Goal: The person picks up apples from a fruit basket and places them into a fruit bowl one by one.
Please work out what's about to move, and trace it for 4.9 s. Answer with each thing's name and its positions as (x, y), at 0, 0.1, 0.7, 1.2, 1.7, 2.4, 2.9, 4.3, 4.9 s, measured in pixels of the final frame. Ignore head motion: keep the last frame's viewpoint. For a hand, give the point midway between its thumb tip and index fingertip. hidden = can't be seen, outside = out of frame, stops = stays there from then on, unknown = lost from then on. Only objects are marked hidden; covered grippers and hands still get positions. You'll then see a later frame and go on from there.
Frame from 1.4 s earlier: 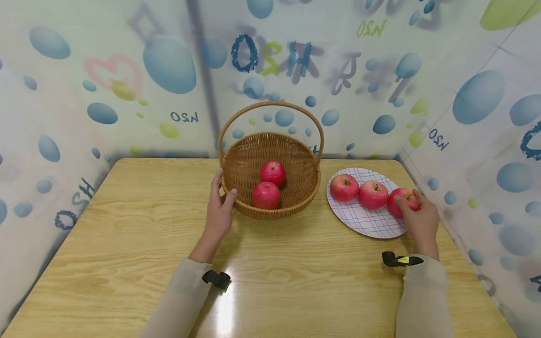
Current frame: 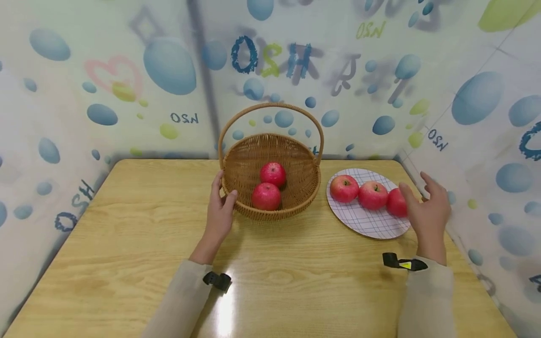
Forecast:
red apple: (266, 197) (266, 197) (266, 197) (266, 197) (266, 197) (266, 198) (266, 198) (298, 177) (340, 183)
right hand: (409, 178) (402, 175) (317, 175) (277, 174) (257, 183) (256, 190) (254, 193) (296, 169) (345, 174)

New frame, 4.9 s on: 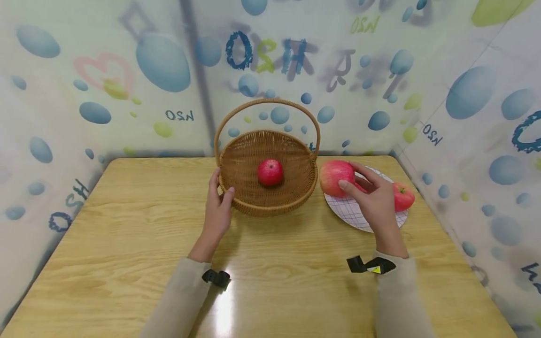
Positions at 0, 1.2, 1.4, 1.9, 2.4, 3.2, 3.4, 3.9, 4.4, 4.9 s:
red apple: (336, 178) (348, 202) (350, 203) (351, 206) stops
right hand: (341, 170) (346, 194) (345, 197) (345, 201) (344, 202) (344, 200) (345, 199) (342, 190) (305, 181) (271, 172)

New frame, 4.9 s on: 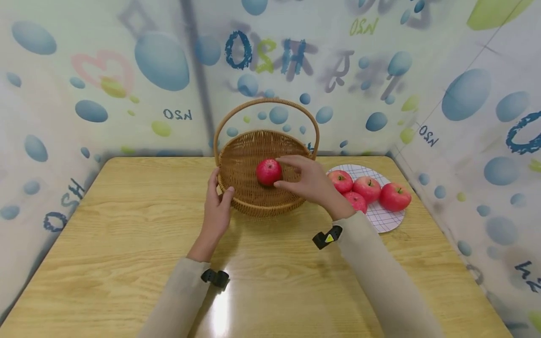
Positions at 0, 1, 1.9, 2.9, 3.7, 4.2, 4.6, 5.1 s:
red apple: (269, 172) (268, 172) (267, 174) (268, 173) (271, 171) (292, 180) (314, 182) (351, 196)
right hand: (271, 172) (260, 169) (259, 172) (260, 171) (266, 170) (290, 180) (315, 184) (352, 197)

